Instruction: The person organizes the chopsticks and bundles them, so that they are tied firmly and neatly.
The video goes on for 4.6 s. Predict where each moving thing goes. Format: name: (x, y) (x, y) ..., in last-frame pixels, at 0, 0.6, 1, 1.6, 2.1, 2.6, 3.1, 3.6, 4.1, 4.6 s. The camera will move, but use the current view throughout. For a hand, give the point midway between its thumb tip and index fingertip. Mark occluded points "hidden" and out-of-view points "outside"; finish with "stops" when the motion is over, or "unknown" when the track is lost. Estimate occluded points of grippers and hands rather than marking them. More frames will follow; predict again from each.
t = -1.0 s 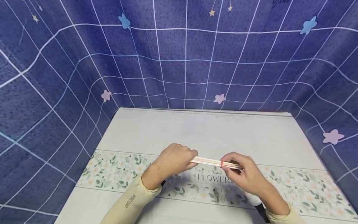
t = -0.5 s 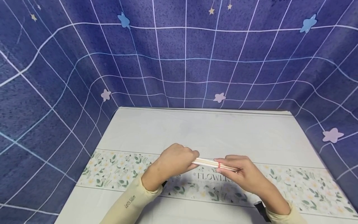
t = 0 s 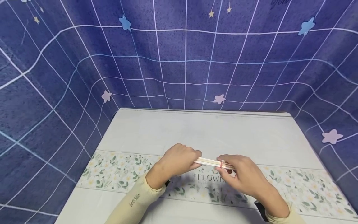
left hand: (194, 162) (192, 164) (197, 166) (202, 169) (197, 165) (200, 167) (201, 169) (198, 164) (191, 163) (195, 165)
right hand: (213, 166) (215, 171) (208, 165) (205, 171) (212, 170) (205, 166) (207, 168) (209, 165) (210, 165) (204, 163)

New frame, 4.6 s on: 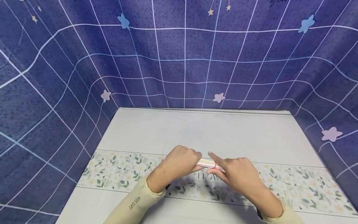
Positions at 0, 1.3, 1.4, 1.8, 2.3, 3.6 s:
bundle of wooden chopsticks with red rubber band: (214, 165) (214, 156) (214, 156) (213, 158) (212, 158) (205, 166)
left hand: (195, 164) (190, 139) (190, 139) (194, 158) (189, 140) (188, 169)
right hand: (204, 162) (231, 149) (230, 149) (228, 149) (232, 147) (217, 168)

